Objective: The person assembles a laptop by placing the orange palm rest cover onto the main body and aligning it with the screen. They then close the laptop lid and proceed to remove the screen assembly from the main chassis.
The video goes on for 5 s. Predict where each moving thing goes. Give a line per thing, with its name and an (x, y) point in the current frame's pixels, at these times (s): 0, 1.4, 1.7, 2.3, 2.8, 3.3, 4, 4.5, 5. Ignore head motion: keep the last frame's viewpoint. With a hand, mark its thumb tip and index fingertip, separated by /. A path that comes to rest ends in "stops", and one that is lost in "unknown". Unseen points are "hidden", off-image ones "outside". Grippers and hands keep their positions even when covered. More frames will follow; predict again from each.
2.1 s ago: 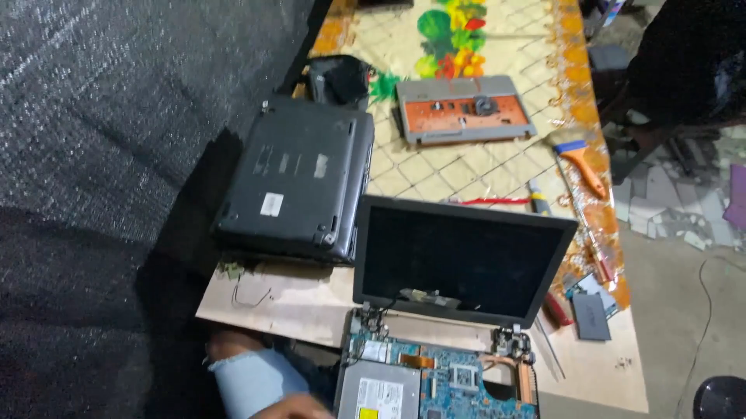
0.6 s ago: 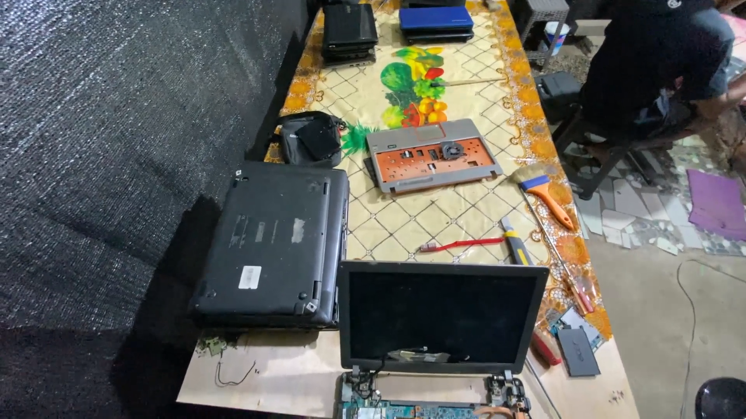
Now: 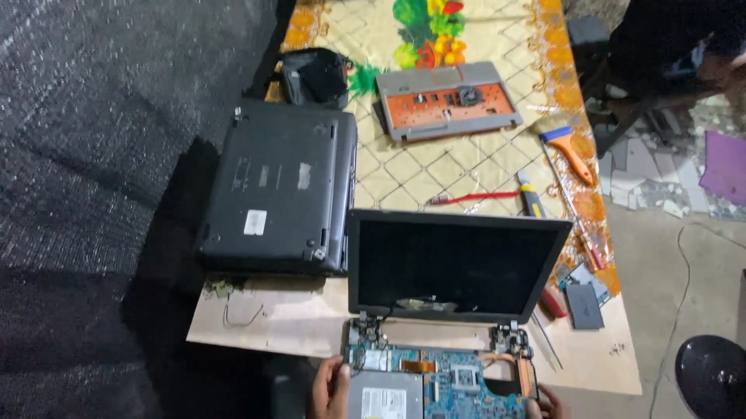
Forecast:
left hand: (346, 367)/(345, 363) (368, 392)/(361, 393) (372, 390)/(367, 372) (369, 390)/(369, 354) (375, 381)/(372, 358) (380, 381)/(370, 350) (305, 306)/(313, 314) (313, 305)/(315, 309) (314, 304)/(318, 307)
right hand: (533, 400)/(542, 386) (372, 346)/(383, 321) (377, 362)/(378, 353) (381, 380)/(372, 363) (382, 387)/(377, 373) (476, 372)/(462, 333) (471, 143)/(472, 141) (430, 146)/(412, 119) (429, 138)/(418, 126)

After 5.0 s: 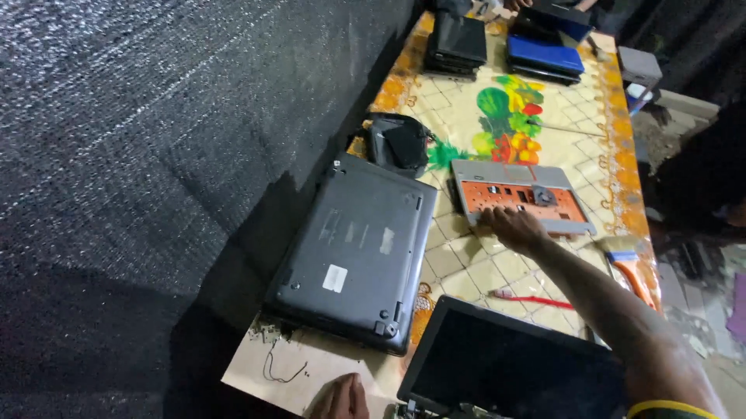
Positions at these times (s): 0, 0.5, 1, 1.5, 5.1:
grey and orange palm rest cover: (521, 197) (529, 195) (541, 186) (535, 179) hidden
small black cooling fan: (543, 196) (545, 190) hidden hidden (345, 246)
left hand: (355, 377)/(355, 379) (357, 375)/(357, 379) (357, 378)/(354, 381) (356, 380)/(355, 385) (445, 331)/(466, 317)
right hand: (495, 229)/(487, 214) (507, 212)/(498, 203) (538, 198)/(532, 195) (537, 180)/(529, 171) unknown

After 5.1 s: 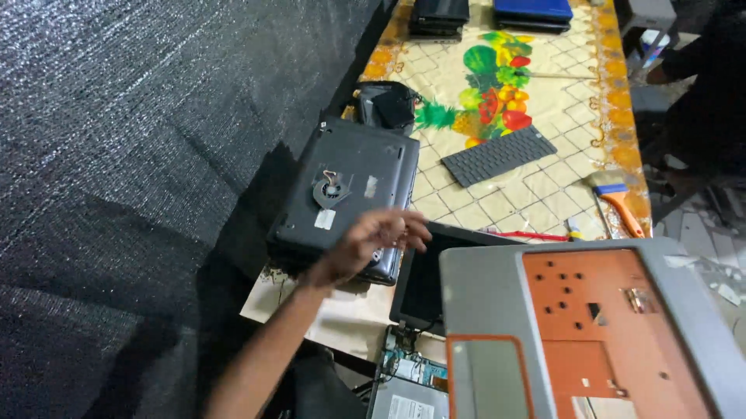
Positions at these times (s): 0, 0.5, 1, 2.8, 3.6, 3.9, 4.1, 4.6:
grey and orange palm rest cover: hidden (489, 368) (440, 409) outside outside outside outside outside
left hand: (397, 224)/(425, 222) (389, 319)/(413, 302) (320, 391)/(328, 364) outside (376, 374)/(372, 349) (380, 386)/(370, 364) (383, 393)/(371, 366) (393, 392)/(375, 358)

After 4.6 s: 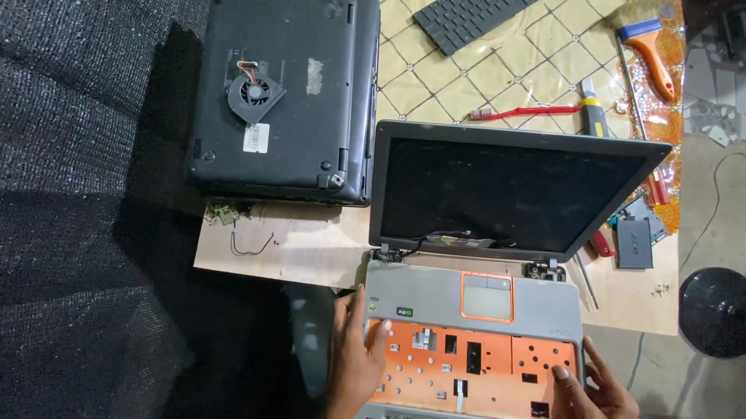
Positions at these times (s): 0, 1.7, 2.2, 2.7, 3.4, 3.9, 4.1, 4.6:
grey and orange palm rest cover: (472, 346) hidden (380, 299) (503, 365) (480, 354) stops

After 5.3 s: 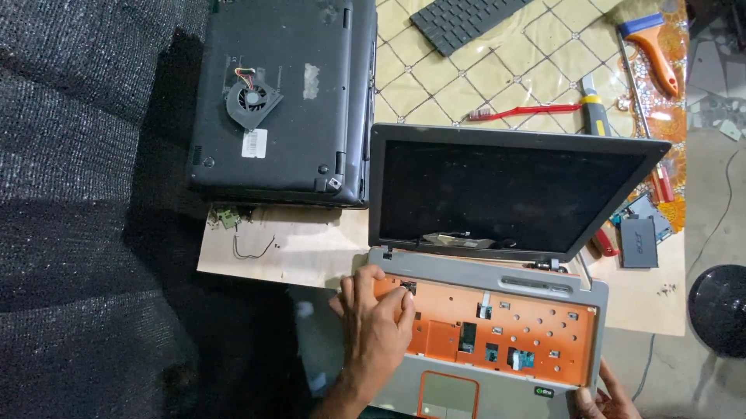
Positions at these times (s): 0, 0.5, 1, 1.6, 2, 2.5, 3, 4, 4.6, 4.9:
grey and orange palm rest cover: (480, 343) (476, 346) (486, 349) (495, 354) (490, 353) (477, 364) (476, 365) (472, 349) (471, 344) (472, 340)
left hand: (407, 300)/(402, 302) (410, 297)/(402, 308) (397, 276)/(409, 251) (428, 258)/(398, 277) (423, 253)/(429, 256) (380, 278)/(384, 260) (376, 283)/(374, 264) (385, 261)/(387, 256) (376, 276)/(371, 256) (374, 275)/(368, 253)
right hand: (581, 394)/(600, 360) (575, 392)/(591, 359) (585, 399)/(604, 369) (602, 397)/(622, 365) (593, 398)/(614, 365) (588, 403)/(599, 370) (587, 394)/(596, 355) (580, 394)/(595, 356) (576, 393)/(594, 354) (574, 382)/(594, 347)

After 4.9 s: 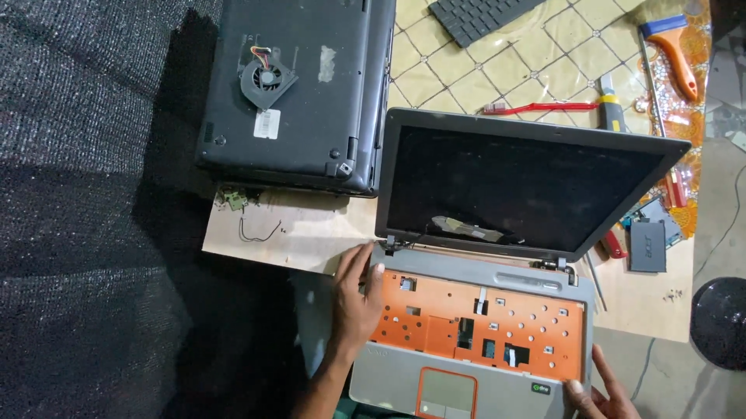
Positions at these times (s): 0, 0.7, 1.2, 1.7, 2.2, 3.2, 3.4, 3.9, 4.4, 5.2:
grey and orange palm rest cover: (472, 335) (467, 335) (468, 335) (462, 340) (462, 340) (466, 334) (467, 332) (460, 337) (461, 339) (447, 341)
left hand: (377, 265)/(372, 243) (376, 262)/(376, 241) (379, 258)/(377, 242) (379, 255)/(378, 247) (376, 255)/(377, 246) (377, 254)/(377, 246) (378, 254)/(376, 247) (378, 256)/(377, 245) (382, 269)/(371, 240) (463, 165)/(459, 118)
right hand: (572, 382)/(594, 349) (566, 373)/(592, 345) (567, 365)/(589, 335) (565, 376)/(587, 349) (574, 376)/(587, 348) (577, 365)/(588, 337) (577, 361)/(586, 334) (572, 374)/(586, 347) (581, 375)/(587, 349) (562, 381)/(579, 355)

